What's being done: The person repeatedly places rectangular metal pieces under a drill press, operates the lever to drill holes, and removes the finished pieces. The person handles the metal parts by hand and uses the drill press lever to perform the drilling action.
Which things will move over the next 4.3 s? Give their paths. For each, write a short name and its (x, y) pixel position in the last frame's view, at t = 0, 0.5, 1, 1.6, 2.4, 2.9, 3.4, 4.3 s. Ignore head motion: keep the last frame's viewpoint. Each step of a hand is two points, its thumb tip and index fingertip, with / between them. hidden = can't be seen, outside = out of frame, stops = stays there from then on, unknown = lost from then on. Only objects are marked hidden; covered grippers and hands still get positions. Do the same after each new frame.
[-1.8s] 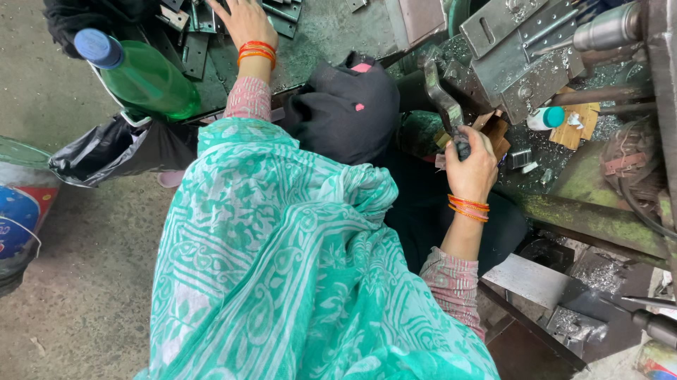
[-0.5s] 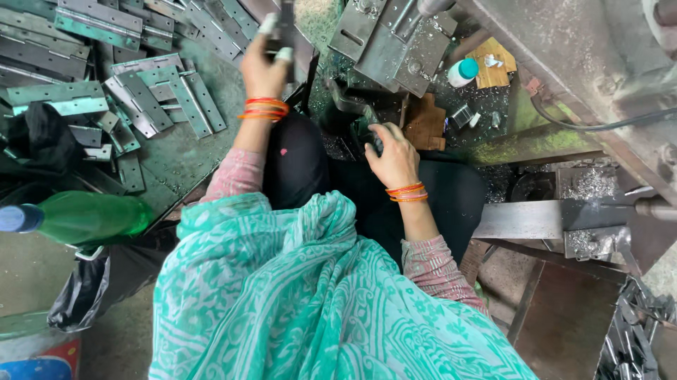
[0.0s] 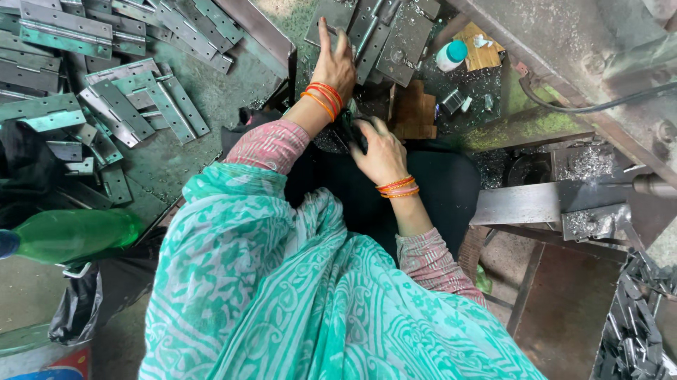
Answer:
bent metal drill press lever with black grip: (349, 118) (350, 121) (347, 132) (345, 134) (346, 133) (346, 128) (346, 126) (351, 116)
left hand: (347, 85)/(346, 59) (351, 68)/(365, 42) (359, 66)/(361, 42) (358, 44)/(357, 41) (364, 41)/(365, 37) (367, 28)/(364, 30) (359, 40)/(358, 40) (349, 50)/(345, 41)
right hand: (353, 146)/(356, 124) (350, 159)/(362, 123) (340, 170)/(345, 147) (333, 169)/(336, 148) (334, 170)/(337, 148) (336, 163)/(341, 142) (341, 159)/(345, 137) (360, 121)/(369, 100)

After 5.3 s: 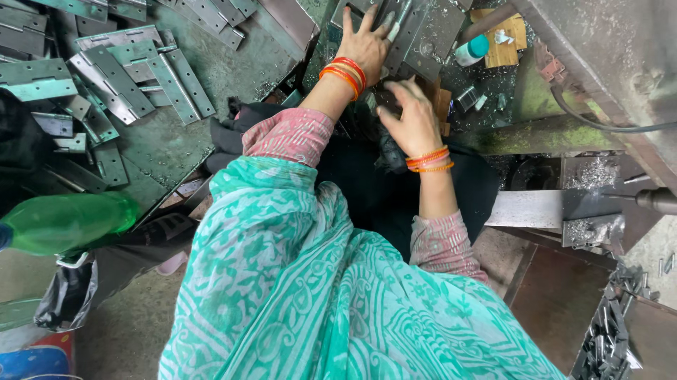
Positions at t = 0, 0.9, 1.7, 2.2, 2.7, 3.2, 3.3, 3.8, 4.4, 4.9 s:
bent metal drill press lever with black grip: (373, 108) (366, 120) (358, 132) (364, 121) (354, 119) (342, 110) (344, 111) (364, 103) (366, 114) (368, 110)
steel butt hinge: (180, 84) (180, 84) (180, 84) (180, 84) (180, 84) (180, 84) (170, 81) (278, 4) (387, 43) (390, 35)
left hand: (379, 71)/(387, 36) (390, 38)/(388, 32) (389, 32)/(388, 28) unknown
right hand: (383, 113)/(389, 88) (360, 157)/(366, 136) (344, 170)/(349, 149) (354, 158)/(360, 137) (359, 154)/(365, 131) (359, 148)/(361, 129) (359, 148)/(362, 130) (369, 142)/(375, 121) (365, 144)/(371, 120) (364, 145)/(375, 111)

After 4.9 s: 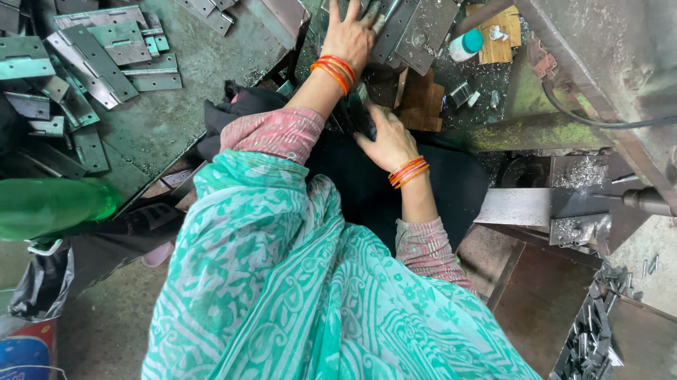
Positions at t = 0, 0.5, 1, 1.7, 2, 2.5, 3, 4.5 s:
bent metal drill press lever with black grip: (362, 100) (350, 115) (359, 95) (353, 109) (352, 100) (353, 106) (346, 116) (368, 91)
steel butt hinge: (385, 25) (387, 27) (393, 15) (389, 5) (395, 5) (389, 15) (397, 7) (372, 8)
left hand: (356, 51)/(371, 24) (371, 57)/(384, 22) (374, 27)/(376, 17) (372, 20)/(372, 14) (380, 13)/(381, 13) (374, 29)/(377, 16) (384, 1)/(383, 0) (359, 60)/(370, 23)
right hand: (357, 135)/(369, 101) (343, 159)/(348, 135) (356, 128)/(364, 107) (344, 145)/(352, 119) (351, 135)/(360, 111) (348, 147)/(359, 122) (332, 159)/(340, 139) (350, 136)/(361, 112)

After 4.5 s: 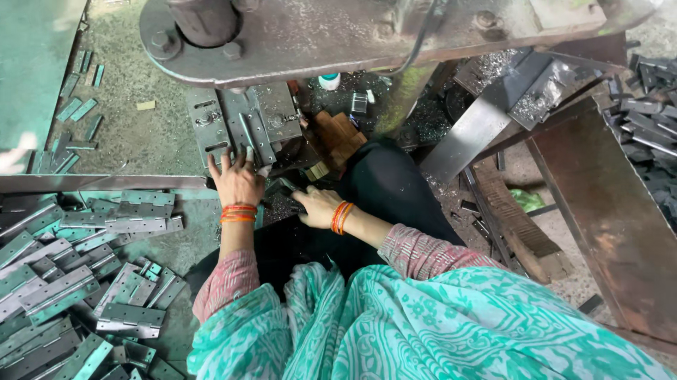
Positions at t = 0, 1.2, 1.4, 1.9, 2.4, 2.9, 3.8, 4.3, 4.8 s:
bent metal drill press lever with black grip: (284, 185) (288, 192) (288, 192) (281, 189) (294, 197) (287, 190) (297, 195) (289, 201) (286, 187)
steel butt hinge: (249, 135) (269, 140) (262, 144) (256, 136) (250, 139) (247, 132) (252, 110) (243, 106) (245, 112)
left hand: (264, 173)/(248, 150) (240, 152)/(224, 140) (248, 153)/(236, 141) (267, 168)/(250, 138) (261, 175)/(246, 143) (257, 166)/(244, 136) (255, 136)/(247, 121) (250, 131)/(243, 116) (256, 133)/(240, 115)
right hand: (303, 218)/(296, 196) (303, 142)/(297, 132) (282, 170)/(265, 159) (296, 204)/(289, 184) (316, 238)/(304, 217) (314, 229)/(303, 212) (317, 232)/(308, 213) (311, 235)/(302, 216) (306, 222)/(299, 199)

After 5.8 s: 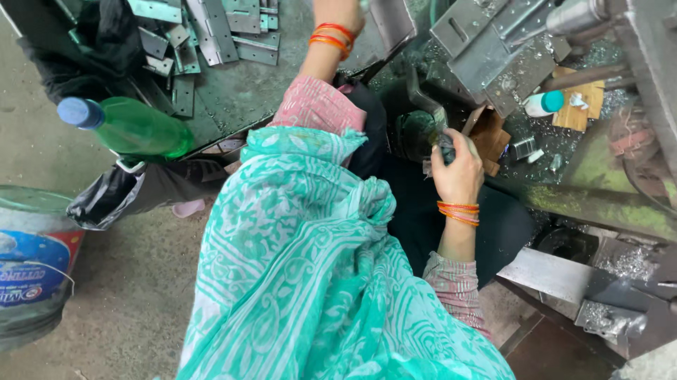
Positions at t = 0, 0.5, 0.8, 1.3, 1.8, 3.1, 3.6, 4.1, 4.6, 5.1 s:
bent metal drill press lever with black grip: (436, 111) (431, 99) (430, 99) (435, 107) (452, 112) (472, 119) (464, 115) (444, 128) (439, 132) (447, 121)
steel butt hinge: (212, 28) (232, 46) (245, 56) (266, 73) (268, 84) (537, 61) (536, 51) (539, 44) (536, 39) (531, 35)
right hand: (435, 144)/(446, 129) (437, 143)/(448, 127) (440, 144)/(449, 129) (441, 146)/(451, 129) (446, 148)/(457, 131) (448, 150)/(467, 128) (442, 155)/(464, 126) (414, 169)/(430, 146) (412, 169)/(427, 148) (430, 156)/(446, 140)

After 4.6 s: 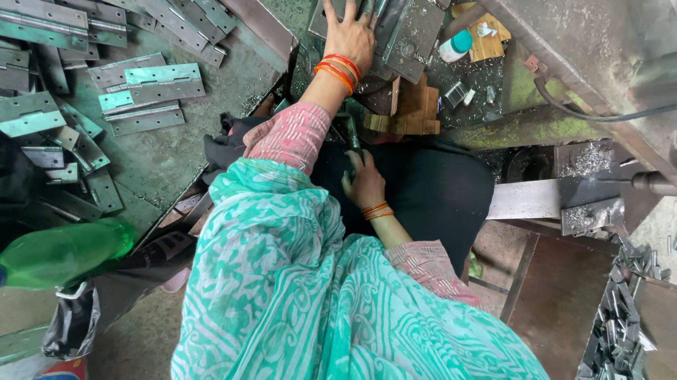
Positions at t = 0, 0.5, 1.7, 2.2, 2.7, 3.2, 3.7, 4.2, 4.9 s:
bent metal drill press lever with black grip: (352, 129) (352, 117) (354, 123) (349, 132) (353, 114) (358, 112) (361, 114) stops
steel butt hinge: (382, 21) (378, 17) (381, 17) (384, 12) (380, 8) (376, 29) (380, 32) (376, 38) (369, 32)
left hand: (370, 36)/(372, 11) (366, 32)/(372, 7) (372, 40)/(375, 13) (366, 21)/(368, 14) (373, 39)/(374, 10) (365, 65)/(359, 50) (367, 54)/(370, 25) (372, 45)/(364, 37) (362, 62)/(356, 34)
right hand: (345, 172)/(349, 148) (354, 156)/(360, 135) (349, 166)/(353, 142) (339, 171)/(343, 151) (352, 157)/(358, 132) (358, 153)/(366, 127) (358, 151)/(364, 126) (388, 114)/(400, 91) (366, 83)/(367, 67)

